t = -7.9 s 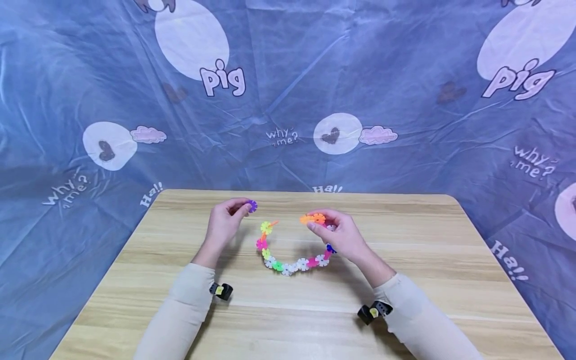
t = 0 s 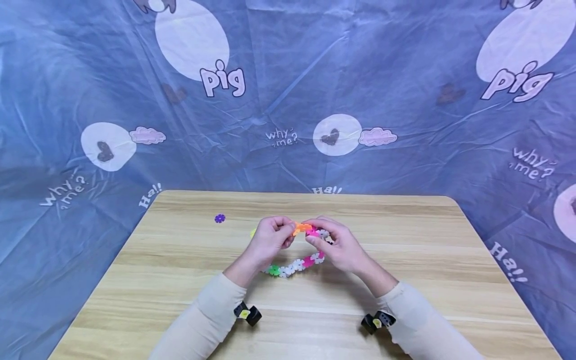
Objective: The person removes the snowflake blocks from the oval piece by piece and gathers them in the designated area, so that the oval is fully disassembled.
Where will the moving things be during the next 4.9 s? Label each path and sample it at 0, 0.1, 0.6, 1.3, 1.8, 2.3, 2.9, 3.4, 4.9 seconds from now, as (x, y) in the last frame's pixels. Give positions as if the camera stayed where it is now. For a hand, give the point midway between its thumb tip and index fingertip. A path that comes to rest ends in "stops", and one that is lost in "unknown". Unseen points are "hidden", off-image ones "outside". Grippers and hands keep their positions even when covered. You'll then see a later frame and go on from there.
light orange snowflake block: (298, 229) (297, 229) (296, 231) (295, 228) (278, 219) (258, 212) (244, 211) (238, 213) (232, 218)
left hand: (302, 230) (301, 230) (302, 231) (299, 229) (282, 220) (261, 212) (245, 210) (239, 212) (230, 209)

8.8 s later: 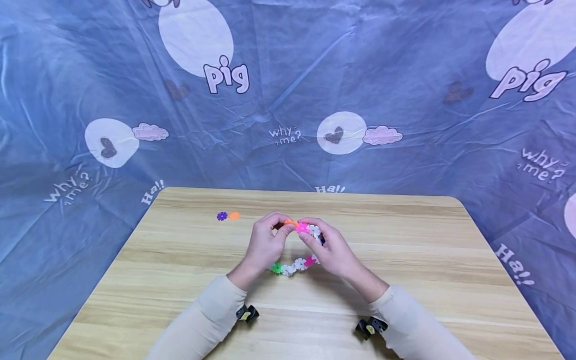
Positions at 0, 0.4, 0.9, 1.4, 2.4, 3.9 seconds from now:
bright orange snowflake block: (291, 224) (289, 222) (279, 212) (260, 205) (250, 209) (248, 216)
left hand: (300, 228) (299, 226) (284, 215) (262, 205) (251, 208) (248, 211)

